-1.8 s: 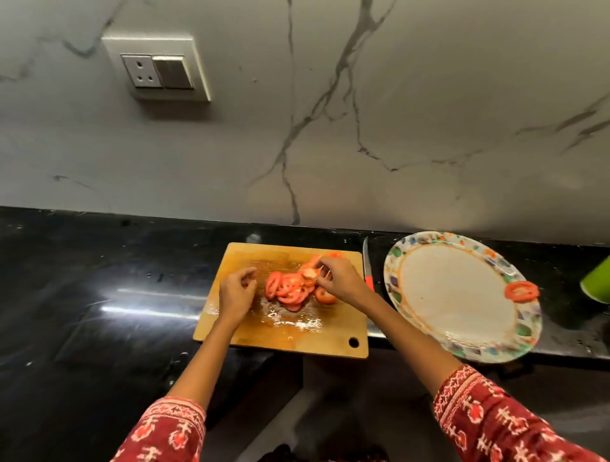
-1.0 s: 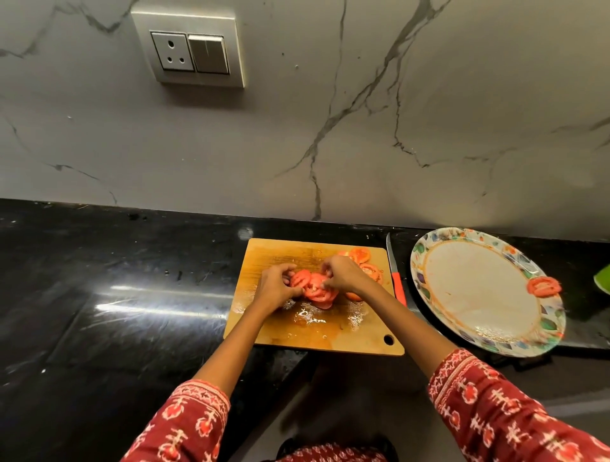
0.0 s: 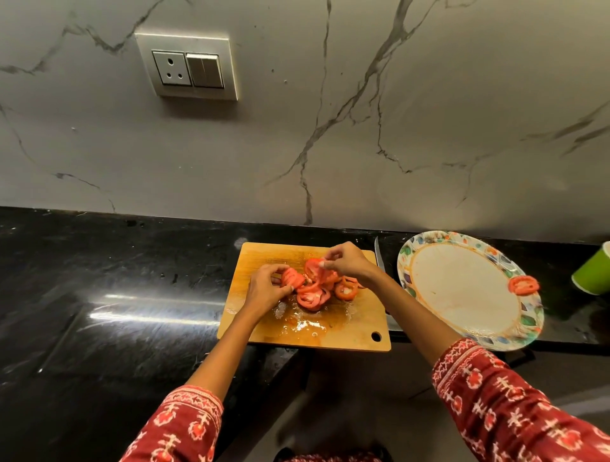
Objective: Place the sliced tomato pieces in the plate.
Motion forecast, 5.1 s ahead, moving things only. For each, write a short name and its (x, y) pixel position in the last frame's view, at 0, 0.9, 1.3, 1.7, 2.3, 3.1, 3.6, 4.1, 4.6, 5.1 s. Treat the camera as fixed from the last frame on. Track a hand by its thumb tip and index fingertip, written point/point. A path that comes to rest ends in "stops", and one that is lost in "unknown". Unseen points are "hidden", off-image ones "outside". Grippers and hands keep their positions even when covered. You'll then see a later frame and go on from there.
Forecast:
round tomato slice: (315, 269) (350, 260) (420, 275) (509, 284) (514, 284) (518, 284) stops
thin tomato slice: hidden hidden hidden hidden hidden hidden (360, 273) (359, 272) (317, 265) (307, 273)
left hand: (294, 288)/(288, 267) (326, 275)/(315, 256) (404, 277)/(407, 272) (501, 286)/(493, 277) (523, 291)/(505, 272) (469, 279)/(466, 262) (315, 286)/(309, 268) (297, 285)/(291, 269) (307, 275)/(302, 261) (298, 271)/(300, 266)
right hand: (320, 264)/(322, 264) (357, 253)/(351, 255) (427, 263)/(432, 261) (529, 286)/(522, 278) (538, 285)/(529, 274) (523, 275)/(516, 261) (372, 270)/(370, 262) (360, 271)/(365, 265) (319, 255)/(319, 251) (314, 269)/(311, 256)

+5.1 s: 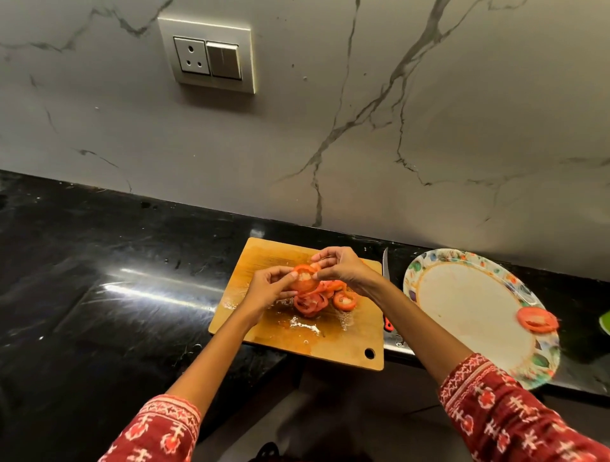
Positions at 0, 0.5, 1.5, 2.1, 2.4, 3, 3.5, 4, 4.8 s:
thin tomato slice: (305, 279) (338, 268) (425, 286) (544, 315) (531, 319) stops
left hand: (296, 275)/(299, 270) (317, 266)/(318, 261) (415, 265)/(420, 261) (503, 322)/(492, 301) (536, 334)/(516, 307) (536, 326)/(526, 301) (522, 323)/(516, 314) (528, 325)/(519, 303) (533, 326)/(525, 295)
right hand: (313, 276)/(311, 262) (357, 259)/(357, 253) (435, 288)/(430, 274) (545, 318)/(555, 310) (543, 313)/(549, 313) (542, 334)/(536, 304) (531, 331)/(532, 294) (530, 327)/(537, 288) (543, 331)/(552, 288)

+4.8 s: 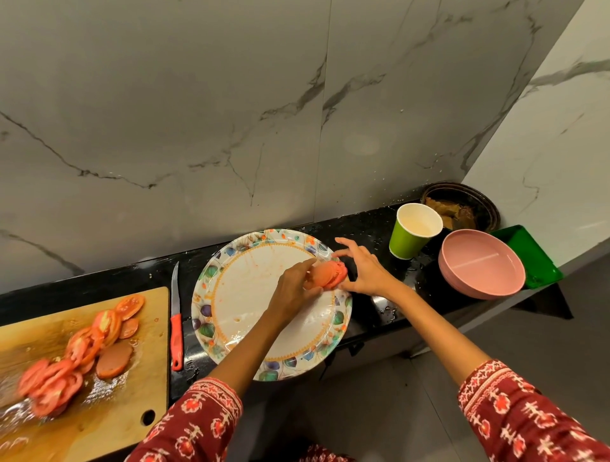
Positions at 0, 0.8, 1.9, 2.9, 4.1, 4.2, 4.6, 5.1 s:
hollow tomato ring: hidden hidden hidden (47, 378) outside outside outside outside
small tomato slice: hidden hidden hidden hidden (15, 393) (15, 393) (24, 379) (5, 373)
left hand: (326, 286)/(315, 256) (323, 288)/(313, 264) (121, 357)/(116, 334) outside outside outside outside outside
right hand: (336, 286)/(335, 239) (333, 281)/(330, 237) (192, 320)/(188, 303) (105, 329)/(97, 331) outside outside (21, 379)/(25, 362) (14, 362)/(2, 364)

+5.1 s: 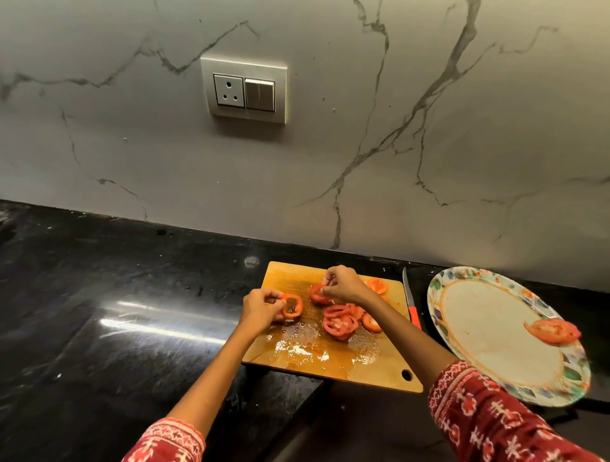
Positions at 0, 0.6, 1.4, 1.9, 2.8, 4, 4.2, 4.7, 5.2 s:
hollow tomato ring: (290, 306) (313, 291) hidden hidden hidden hidden hidden hidden hidden
small tomato slice: (321, 294) (326, 271) (403, 290) (491, 303) (545, 330) stops
left hand: (282, 301)/(284, 297) (301, 287)/(303, 283) (390, 288)/(393, 284) (477, 310)/(472, 295) (560, 344)/(536, 311) (548, 337)/(531, 309) (531, 327)/(519, 306) (452, 305)/(448, 288) (318, 299)/(312, 286)
right hand: (321, 290)/(323, 288) (326, 268)/(328, 266) (409, 288)/(409, 284) (506, 303)/(508, 297) (574, 330)/(568, 318) (560, 336)/(549, 312) (572, 341)/(565, 319) (492, 317)/(491, 303) (374, 319)/(374, 298)

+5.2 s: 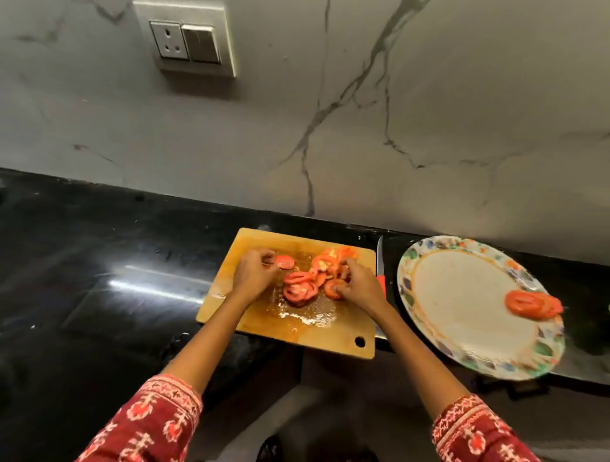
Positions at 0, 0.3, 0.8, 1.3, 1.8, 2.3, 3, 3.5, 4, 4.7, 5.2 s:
seedy tomato slice: (335, 289) (335, 289) (335, 289) (336, 290) (331, 277) (333, 275) (365, 274) (448, 281) (518, 299) (523, 303) (518, 301)
left hand: (277, 266)/(273, 253) (277, 275)/(276, 261) (273, 275)/(274, 262) (276, 273)/(279, 260) (316, 274)/(319, 257) (316, 275)/(320, 278) (331, 269)/(331, 261) (434, 287)/(430, 277) (507, 303)/(500, 294) (529, 312)/(516, 292) (488, 302)/(480, 273)
right hand: (336, 287)/(339, 267) (333, 279)/(334, 264) (333, 269)/(333, 264) (338, 292)/(347, 287) (337, 275)/(338, 264) (344, 268)/(343, 259) (371, 268)/(369, 265) (454, 277)/(456, 272) (532, 297)/(528, 294) (544, 316)/(538, 295) (552, 288)/(557, 272)

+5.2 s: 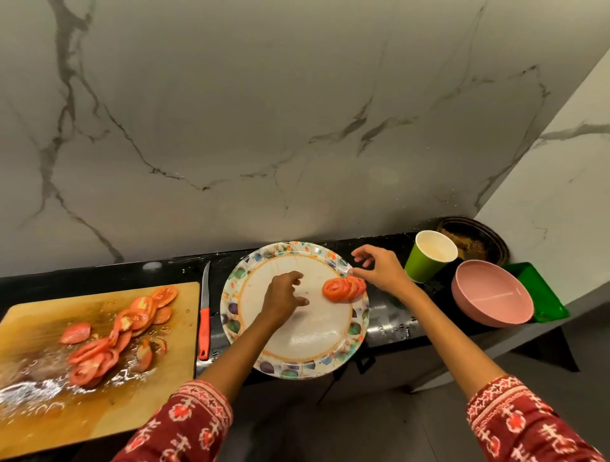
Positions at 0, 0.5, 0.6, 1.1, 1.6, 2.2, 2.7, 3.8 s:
thin tomato piece: hidden hidden hidden (123, 321) (114, 325) (100, 305) (94, 297) (121, 302)
left hand: (308, 300)/(300, 273) (140, 316)/(136, 298) (108, 322)/(104, 304) (57, 332)/(61, 315) (56, 334)/(62, 315) (80, 313)/(84, 299) (93, 304)/(98, 298) (105, 317)/(111, 303)
right hand: (348, 272)/(352, 256) (201, 288)/(202, 277) (172, 294)/(173, 282) (121, 326)/(124, 304) (109, 330)/(105, 314) (104, 303)/(102, 301) (95, 301)/(98, 294) (124, 297)/(124, 295)

